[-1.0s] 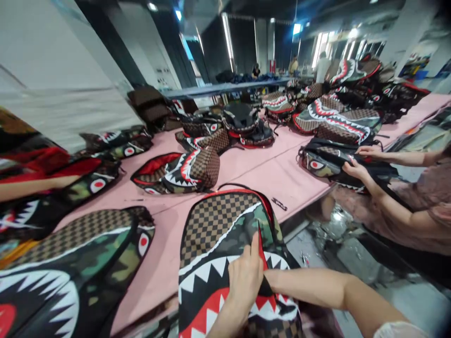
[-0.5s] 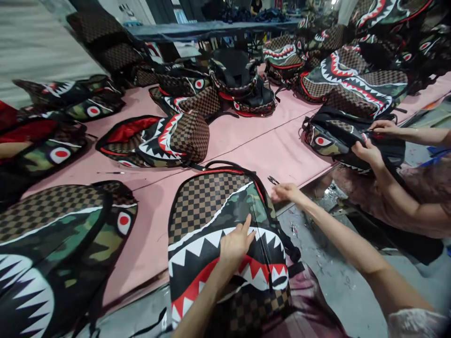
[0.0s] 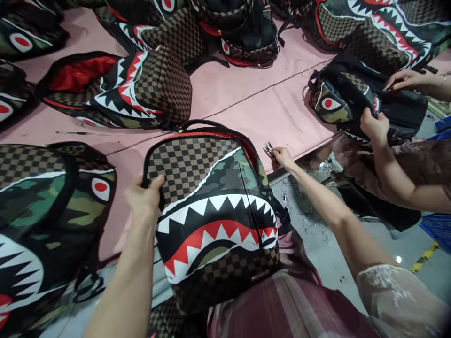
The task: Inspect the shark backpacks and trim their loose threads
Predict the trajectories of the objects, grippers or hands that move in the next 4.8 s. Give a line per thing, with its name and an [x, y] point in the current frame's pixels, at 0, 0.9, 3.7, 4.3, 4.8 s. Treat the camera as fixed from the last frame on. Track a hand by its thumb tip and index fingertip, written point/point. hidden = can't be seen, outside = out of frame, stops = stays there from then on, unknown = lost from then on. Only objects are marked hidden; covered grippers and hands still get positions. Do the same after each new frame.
small black thread snips: [271, 151] [236, 161] [219, 151] stops
right hand: [271, 152]/[270, 155] [239, 165]/[237, 159] [222, 151]/[220, 149] stops

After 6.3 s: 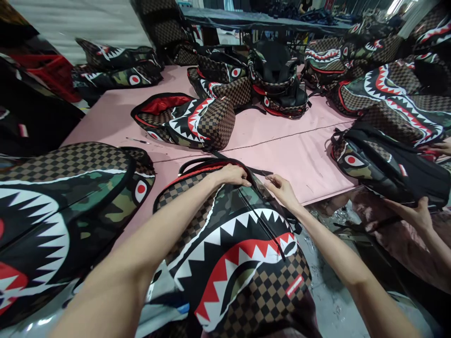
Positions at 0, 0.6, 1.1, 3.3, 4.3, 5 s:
checkered camo shark backpack: [236, 252] [241, 284] [246, 286] [228, 250] [227, 262] [230, 258]
small black thread snips: [271, 180] [250, 208] [250, 209] [301, 221] [323, 222] [303, 244]
left hand: [251, 184]/[244, 182] [255, 205]/[238, 209] [256, 209]/[240, 209] [177, 221]/[171, 218] unknown
right hand: [266, 183]/[265, 180] [260, 212]/[254, 207] [259, 213]/[253, 210] [288, 225]/[286, 226] [308, 220]/[296, 220] [288, 255]/[292, 252]

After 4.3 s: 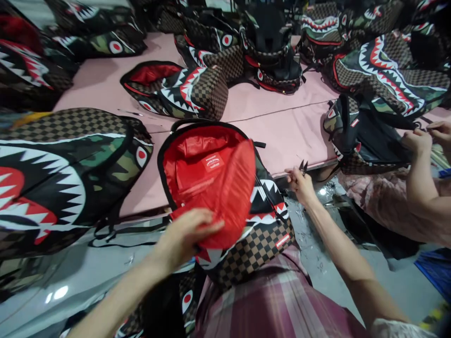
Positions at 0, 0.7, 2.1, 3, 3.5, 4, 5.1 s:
checkered camo shark backpack: [224, 202] [226, 197] [235, 207] [234, 208] [237, 199] [251, 206] [238, 195]
small black thread snips: [303, 169] [286, 184] [251, 166] [229, 158] [289, 178] [289, 195] [294, 192]
right hand: [290, 167]/[282, 172] [273, 192]/[277, 192] [248, 169]/[243, 170] [237, 151]/[233, 153] [286, 174]/[277, 174] [286, 188]/[275, 190] [286, 185]/[282, 191]

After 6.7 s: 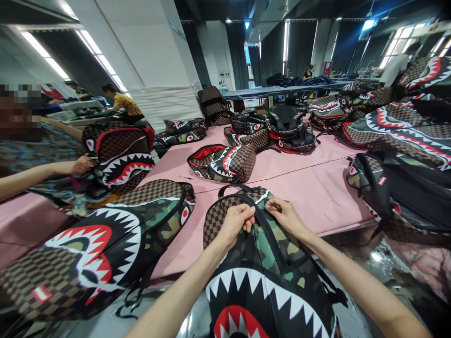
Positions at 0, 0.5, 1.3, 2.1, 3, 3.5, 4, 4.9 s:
checkered camo shark backpack: [264, 270] [260, 265] [221, 297] [218, 297] [213, 293] stops
small black thread snips: [275, 207] [281, 198] [216, 243] [209, 242] [197, 230] [199, 226] [199, 224] [196, 227]
left hand: [257, 208]/[252, 220] [236, 218]/[229, 235] [196, 243]/[194, 251] [193, 243]/[191, 252] [190, 244]/[189, 253] [189, 244]/[189, 252] stops
right hand: [271, 206]/[268, 207] [265, 202]/[269, 211] [216, 247]/[221, 236] [212, 242]/[214, 234] [198, 229]/[200, 224] [202, 225]/[201, 222] [202, 222]/[201, 220] [198, 223]/[198, 222]

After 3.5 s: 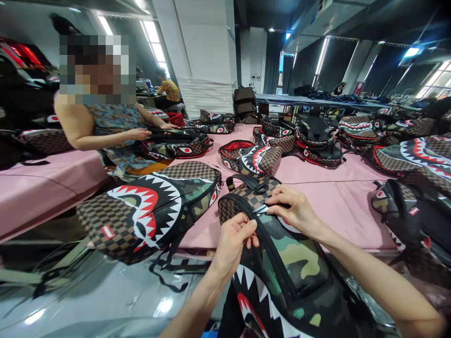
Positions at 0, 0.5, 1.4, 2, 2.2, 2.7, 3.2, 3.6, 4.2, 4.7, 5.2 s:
small black thread snips: [264, 208] [263, 207] [260, 209] [258, 201] [258, 204] [266, 193] [276, 210] [278, 201] [258, 224] [259, 213] [278, 178]
right hand: [266, 208]/[265, 206] [266, 206]/[264, 204] [263, 206]/[262, 205] [261, 200]/[260, 202] [260, 203]/[258, 202] [262, 201]/[259, 188] [261, 210]/[261, 217] [271, 207]/[260, 217] [259, 205]/[256, 209] [266, 202]/[253, 207] [271, 180]/[266, 180]

